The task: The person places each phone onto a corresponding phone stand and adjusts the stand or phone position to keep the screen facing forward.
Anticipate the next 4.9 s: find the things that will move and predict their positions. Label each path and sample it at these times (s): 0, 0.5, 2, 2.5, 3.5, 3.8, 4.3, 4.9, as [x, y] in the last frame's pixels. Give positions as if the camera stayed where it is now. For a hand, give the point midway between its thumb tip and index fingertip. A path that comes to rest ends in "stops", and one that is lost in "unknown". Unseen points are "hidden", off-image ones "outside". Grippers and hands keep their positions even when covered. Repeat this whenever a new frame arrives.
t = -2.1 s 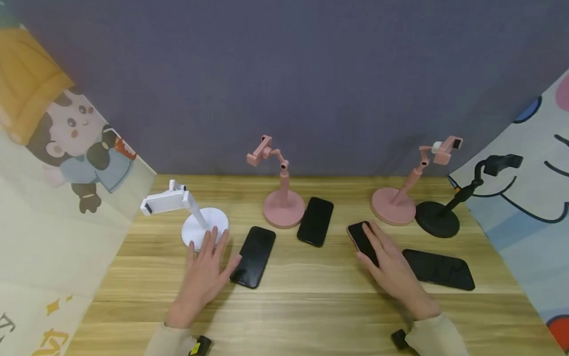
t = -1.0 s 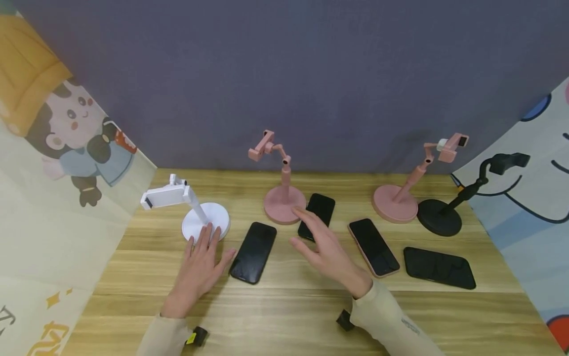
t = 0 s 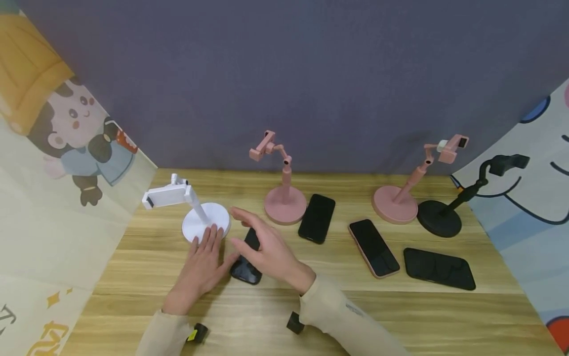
white phone stand: [198, 208] hidden [218, 212] [224, 212] [227, 211] stops
right hand: [232, 226] [202, 203] [217, 200] [224, 201] [231, 203] [236, 214] [240, 233] [238, 255]

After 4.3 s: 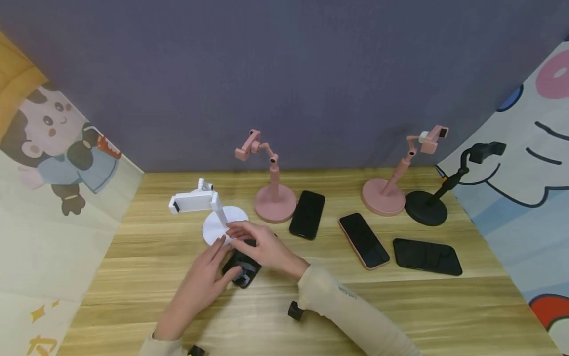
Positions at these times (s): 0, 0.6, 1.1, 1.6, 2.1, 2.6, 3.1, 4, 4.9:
black smartphone: [246, 261] [246, 261] [246, 261] [251, 256] [251, 257] [253, 258] [253, 260] [250, 254] [258, 250]
left hand: [237, 257] [227, 261] [221, 259] [218, 258] [215, 257] [215, 256] [218, 256] [226, 257] [236, 260]
right hand: [229, 234] [229, 256] [229, 274] [235, 278] [237, 278] [236, 278] [234, 276] [239, 257] [254, 242]

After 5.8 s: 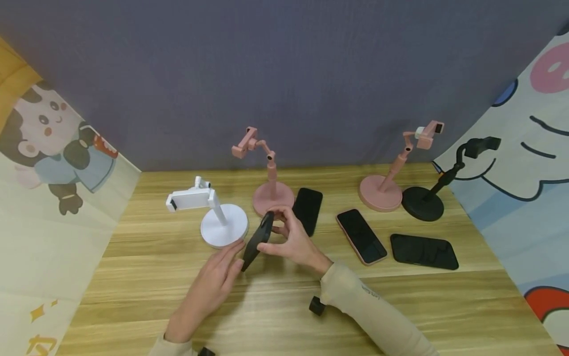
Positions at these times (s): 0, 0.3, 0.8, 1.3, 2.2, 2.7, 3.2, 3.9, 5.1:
left hand: [243, 254] [247, 254] [254, 254] [249, 250] [248, 250] [251, 250] [254, 253] [228, 244] [169, 211]

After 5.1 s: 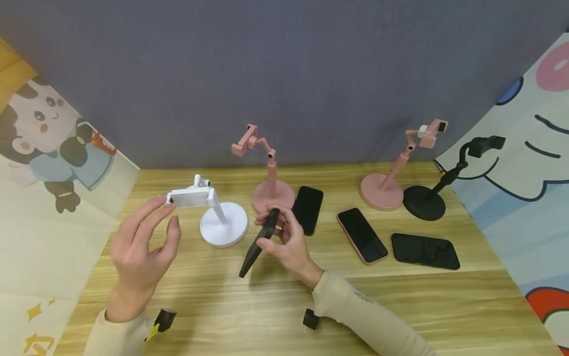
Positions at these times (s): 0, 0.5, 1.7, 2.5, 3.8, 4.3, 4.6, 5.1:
white phone stand: [217, 207] [217, 207] [211, 209] [213, 209] hidden hidden hidden [209, 240]
black smartphone: [259, 242] [254, 242] [217, 227] [194, 209] [180, 202] [179, 202] [178, 200] [180, 197]
left hand: [168, 211] [169, 199] stops
right hand: [265, 223] [259, 222] [212, 215] [185, 200] [171, 188] [170, 190] [168, 186] [171, 179]

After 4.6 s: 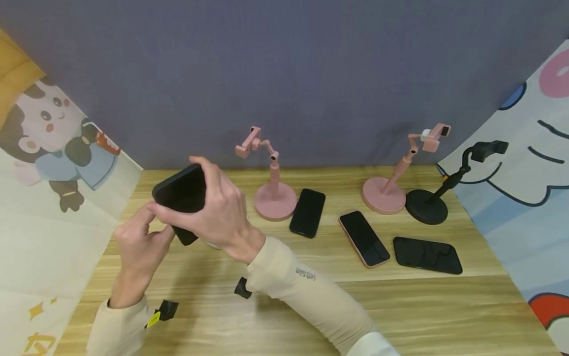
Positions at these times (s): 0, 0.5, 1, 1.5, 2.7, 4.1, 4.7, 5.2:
white phone stand: hidden [211, 241] [209, 240] [207, 239] [206, 239] [217, 215] [220, 218] [219, 220]
right hand: [173, 186] [175, 180] [175, 177] [174, 172] [173, 172] [207, 192] [215, 196] [212, 197]

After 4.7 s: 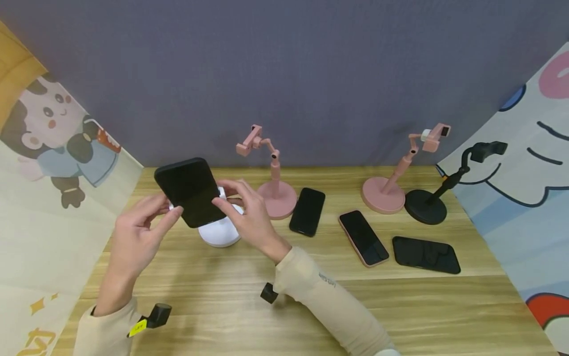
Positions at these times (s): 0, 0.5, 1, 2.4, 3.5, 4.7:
left hand: [179, 205] [177, 206] [175, 204] [178, 210] [204, 231] [254, 223]
right hand: [216, 194] [214, 195] [210, 197] [220, 205] [247, 226] [285, 225]

